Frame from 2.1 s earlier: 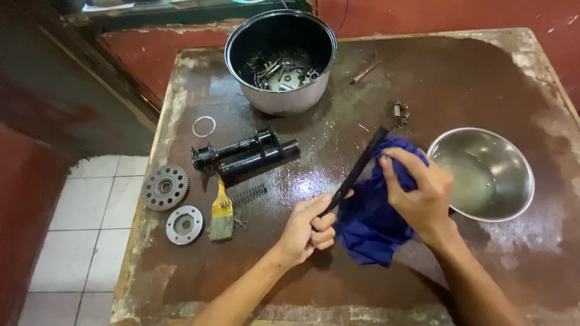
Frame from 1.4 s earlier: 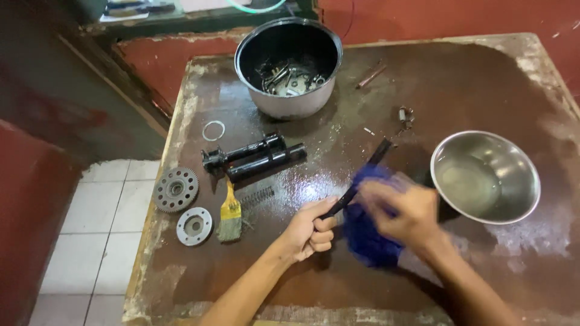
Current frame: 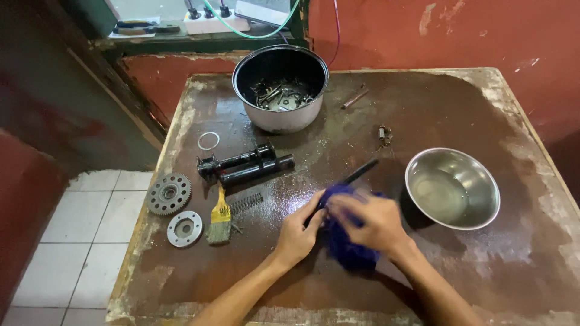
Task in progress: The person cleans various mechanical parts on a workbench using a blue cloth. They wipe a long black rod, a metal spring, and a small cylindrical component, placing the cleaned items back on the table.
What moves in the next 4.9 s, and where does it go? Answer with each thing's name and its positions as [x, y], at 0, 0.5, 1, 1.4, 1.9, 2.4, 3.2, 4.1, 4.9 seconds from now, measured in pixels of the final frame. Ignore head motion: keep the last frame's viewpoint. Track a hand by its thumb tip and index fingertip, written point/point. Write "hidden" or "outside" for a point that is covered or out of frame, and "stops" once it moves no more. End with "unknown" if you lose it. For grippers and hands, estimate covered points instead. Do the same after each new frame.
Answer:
blue cloth: [351, 232] [351, 224] [348, 223] [346, 229] [356, 219] [348, 228] [352, 224] [350, 222] [355, 236]
left hand: [324, 213]/[324, 191] [325, 213]/[324, 192] [319, 211]/[320, 190] [321, 212]/[322, 192] [314, 210]/[334, 200] [312, 209]/[326, 203] [314, 210]/[328, 204] [316, 207]/[330, 200] [327, 206]/[331, 187]
right hand: [336, 214]/[334, 200] [354, 188]/[353, 180] [349, 190]/[351, 180] [340, 210]/[337, 201] [368, 185]/[368, 180] [330, 230]/[326, 223] [356, 203]/[360, 196] [350, 197]/[352, 193] [354, 192]/[359, 185]

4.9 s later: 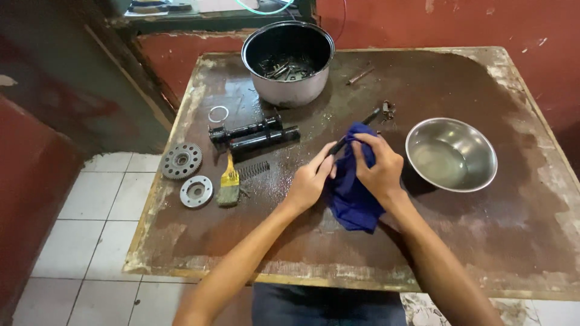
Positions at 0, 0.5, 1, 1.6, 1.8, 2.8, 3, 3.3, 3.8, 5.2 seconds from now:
right hand: [354, 143]/[359, 135] [341, 159]/[343, 152] [367, 137]/[373, 131] [363, 138]/[366, 128] [343, 164]/[341, 155] [340, 167]/[340, 157] [375, 139]/[378, 130] [360, 146]/[363, 137] [345, 162]/[345, 153] [352, 152]/[352, 143]

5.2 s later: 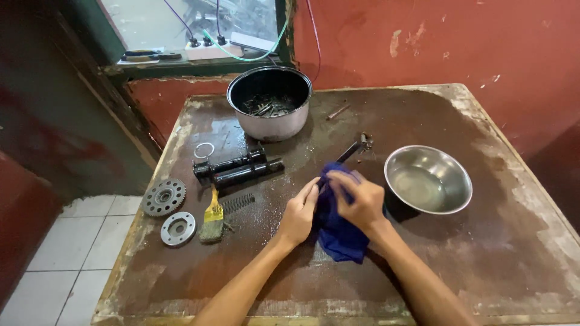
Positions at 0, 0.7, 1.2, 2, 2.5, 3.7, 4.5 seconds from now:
right hand: [332, 182]/[332, 173] [342, 178]/[339, 168] [324, 198]/[320, 186] [346, 174]/[345, 165] [325, 197]/[321, 186] [327, 191]/[324, 180] [360, 168]/[362, 161]

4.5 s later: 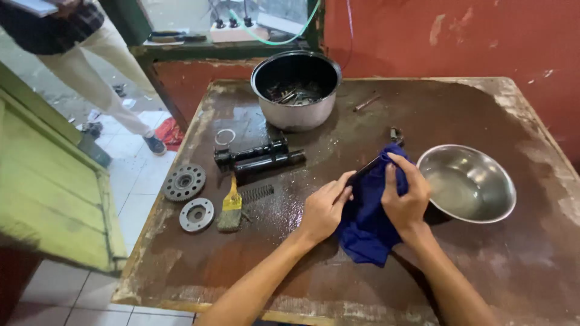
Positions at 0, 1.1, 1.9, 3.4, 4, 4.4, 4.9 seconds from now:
right hand: [389, 165]/[392, 157] [353, 187]/[349, 177] [381, 157]/[383, 149] [357, 186]/[351, 175] [356, 186]/[352, 174] [354, 188]/[346, 174] [380, 163]/[384, 151]

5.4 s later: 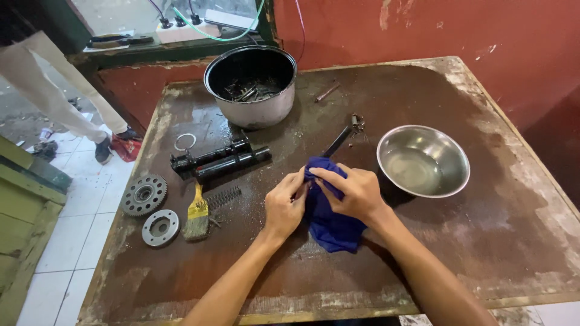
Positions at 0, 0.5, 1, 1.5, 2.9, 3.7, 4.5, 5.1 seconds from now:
blue cloth: [333, 209] [337, 195] [333, 208] [338, 194] [336, 199] [333, 206] [335, 214] [332, 211]
left hand: [310, 183]/[308, 162] [308, 182]/[311, 162] [308, 183]/[310, 163] [309, 181]/[312, 163] [307, 178]/[320, 168] [307, 179]/[319, 171] [310, 181]/[314, 172] [309, 185]/[308, 168]
right hand: [321, 182]/[315, 169] [346, 150]/[348, 141] [325, 179]/[320, 167] [354, 147]/[355, 134] [339, 157]/[339, 145] [321, 179]/[316, 167] [324, 187]/[315, 175] [320, 182]/[315, 168]

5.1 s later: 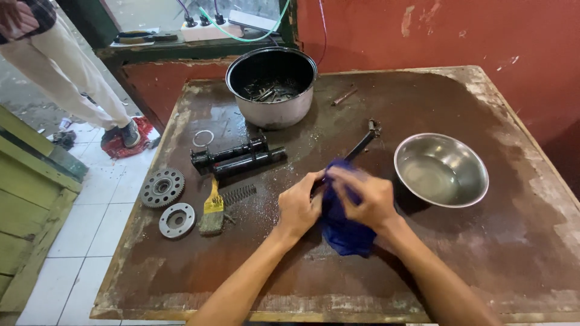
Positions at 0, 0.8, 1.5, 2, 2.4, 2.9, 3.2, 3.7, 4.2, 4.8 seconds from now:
long black rod: [343, 163] [338, 169] [334, 163] [339, 185] [300, 169] [336, 170] [333, 169] [339, 172] [337, 177] [345, 172]
blue cloth: [346, 213] [347, 218] [347, 211] [356, 213] [348, 211] [352, 205] [349, 210] [354, 204] [349, 216] [359, 199]
left hand: [324, 186]/[323, 169] [316, 188]/[317, 172] [325, 188]/[312, 181] [343, 231]/[338, 174] [303, 174]/[308, 167] [329, 184]/[330, 169] [325, 182]/[327, 167] [331, 186]/[332, 169] [326, 189]/[329, 171] [335, 190]/[337, 176]
right hand: [336, 183]/[332, 170] [330, 193]/[322, 179] [337, 180]/[338, 151] [341, 178]/[342, 157] [331, 188]/[345, 160] [351, 172]/[352, 163] [340, 188]/[338, 178] [362, 163]/[365, 151] [338, 191]/[334, 179] [371, 166]/[376, 154]

